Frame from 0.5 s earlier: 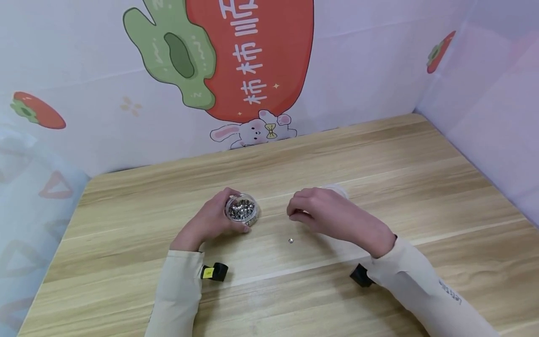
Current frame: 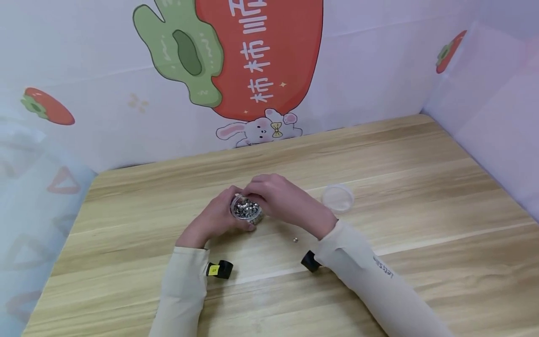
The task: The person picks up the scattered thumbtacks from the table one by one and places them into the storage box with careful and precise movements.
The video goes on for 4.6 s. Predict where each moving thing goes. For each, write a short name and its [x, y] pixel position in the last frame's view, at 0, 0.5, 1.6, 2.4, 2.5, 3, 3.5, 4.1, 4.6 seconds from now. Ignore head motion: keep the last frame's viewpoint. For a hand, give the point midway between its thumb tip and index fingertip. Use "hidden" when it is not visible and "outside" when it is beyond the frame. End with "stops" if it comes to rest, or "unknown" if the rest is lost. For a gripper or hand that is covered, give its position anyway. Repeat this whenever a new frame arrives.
right hand: [243, 202] [231, 198] [280, 222] [293, 239] [292, 234] [266, 211] [235, 203] [263, 203] [325, 197]

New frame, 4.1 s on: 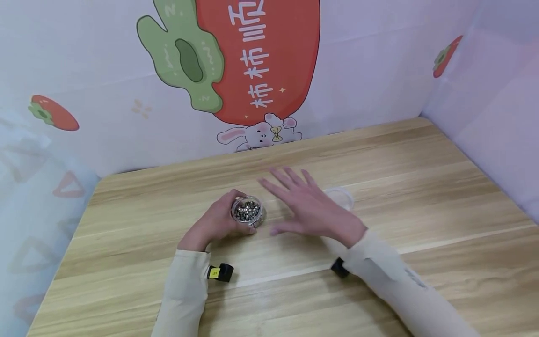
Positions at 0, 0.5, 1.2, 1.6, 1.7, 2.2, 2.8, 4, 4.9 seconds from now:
round clear storage box of thumbtacks: [248, 213] [253, 212] [301, 225] [301, 225] [300, 225] [300, 225] [301, 225] [297, 223] hidden
round clear plastic lid: [340, 198] [340, 198] [334, 204] [304, 221] [303, 221] [302, 222] [303, 221] [300, 220] hidden
left hand: [247, 216] [251, 215] [301, 228] [301, 227] [301, 227] [299, 225] stops
right hand: [263, 206] [324, 201] [321, 204] [296, 224] [292, 225] [288, 225] [300, 215] [302, 224] unknown

